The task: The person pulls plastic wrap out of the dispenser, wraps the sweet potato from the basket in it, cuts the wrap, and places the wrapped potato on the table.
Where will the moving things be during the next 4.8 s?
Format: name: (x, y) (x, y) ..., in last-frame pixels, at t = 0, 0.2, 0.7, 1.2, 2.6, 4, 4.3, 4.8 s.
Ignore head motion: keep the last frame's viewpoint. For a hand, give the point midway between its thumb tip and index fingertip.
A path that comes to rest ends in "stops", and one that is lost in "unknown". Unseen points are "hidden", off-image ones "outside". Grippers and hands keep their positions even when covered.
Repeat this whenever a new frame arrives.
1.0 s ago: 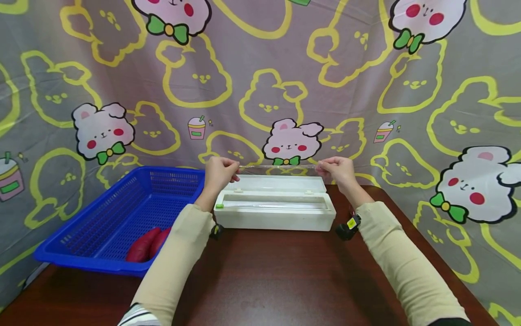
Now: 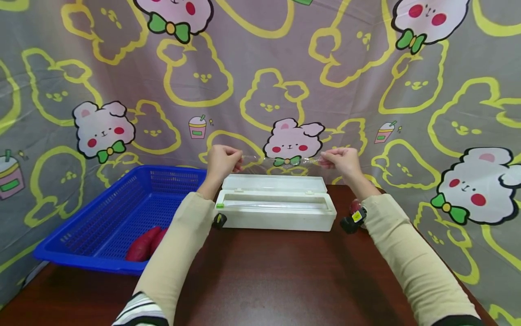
clear plastic wrap sheet: (281, 169) (281, 168) (282, 165) (281, 162) (283, 156) (285, 156) (285, 168) (290, 220)
left hand: (242, 155) (242, 152) (240, 147) (239, 143) (238, 130) (237, 126) (234, 147) (234, 218)
right hand: (322, 153) (323, 152) (325, 149) (325, 144) (332, 131) (343, 125) (350, 141) (363, 207)

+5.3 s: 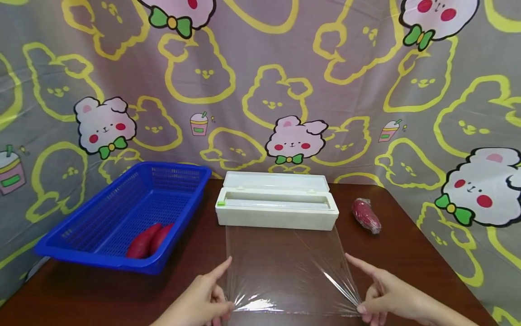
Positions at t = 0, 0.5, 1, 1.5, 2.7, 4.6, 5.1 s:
red sweet potato: (143, 241) (143, 241) (143, 241) (143, 241) (143, 241) hidden (141, 218)
left hand: (233, 282) (235, 298) (236, 300) (235, 282) (165, 214) unknown
right hand: (353, 280) (341, 298) stops

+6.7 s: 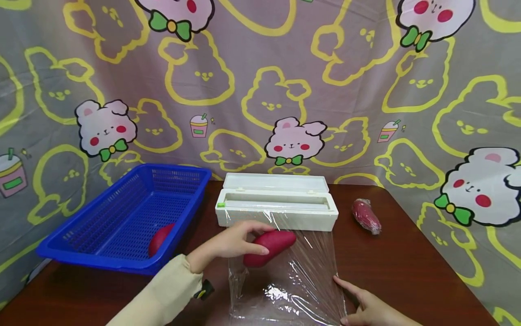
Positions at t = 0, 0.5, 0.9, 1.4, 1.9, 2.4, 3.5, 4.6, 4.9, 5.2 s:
clear plastic wrap sheet: (285, 273) (287, 258) (287, 258) (285, 261) (284, 261) (284, 259) (283, 257) (283, 246) (283, 244) (282, 240)
red sweet potato: (269, 247) (285, 275) (284, 278) (282, 276) (282, 276) (282, 276) (282, 276) (281, 260) (281, 257) (280, 255)
left hand: (272, 242) (288, 272) (288, 274) (257, 289) (235, 317) (233, 318) (237, 298) (244, 257) (248, 267) (247, 260)
right hand: (339, 299) (339, 299) (339, 300) (338, 291) (343, 302) (345, 309) (344, 302) (327, 264) (322, 272) (319, 263)

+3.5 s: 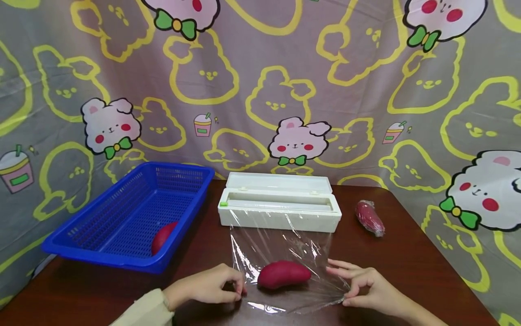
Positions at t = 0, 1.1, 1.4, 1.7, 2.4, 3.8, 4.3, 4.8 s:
clear plastic wrap sheet: (286, 258) (286, 247) (287, 244) (287, 240) (284, 237) (285, 223) (285, 218) (283, 223)
red sweet potato: (283, 274) (284, 261) (284, 258) (283, 255) (282, 245) (283, 227) (283, 219) (282, 225)
left hand: (239, 298) (246, 257) (250, 267) (249, 260) (251, 245) (258, 228) (259, 219) (263, 221)
right hand: (346, 304) (329, 266) (324, 273) (321, 264) (320, 246) (313, 228) (309, 217) (301, 225)

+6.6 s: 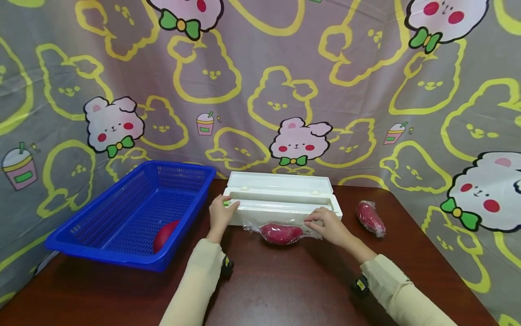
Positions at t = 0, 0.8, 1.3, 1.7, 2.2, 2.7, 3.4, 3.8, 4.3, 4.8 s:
green slide cutter: (226, 203) (226, 203) (226, 203) (226, 203) (226, 203) (226, 203) (224, 204) (225, 203) (242, 205) (272, 206)
right hand: (305, 224) (294, 203) (259, 199) (236, 201) (228, 199) (225, 201) (224, 203) (227, 205) (242, 205) (272, 208)

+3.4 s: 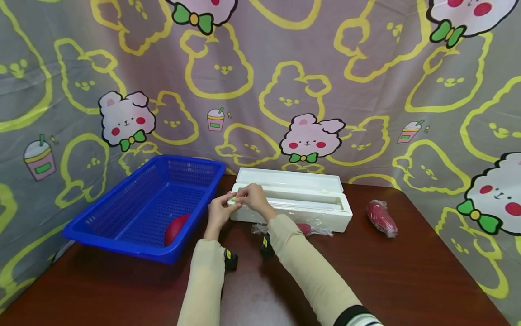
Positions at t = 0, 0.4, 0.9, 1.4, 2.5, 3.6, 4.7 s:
green slide cutter: (234, 200) (235, 199) (252, 201) (281, 204) (312, 207) (339, 209) hidden
left hand: (237, 199) (239, 199) (240, 202) (240, 203) (237, 203) (235, 203) (247, 208)
right hand: (233, 199) (237, 201) (251, 201) (282, 206) (314, 208) (341, 209) (333, 213)

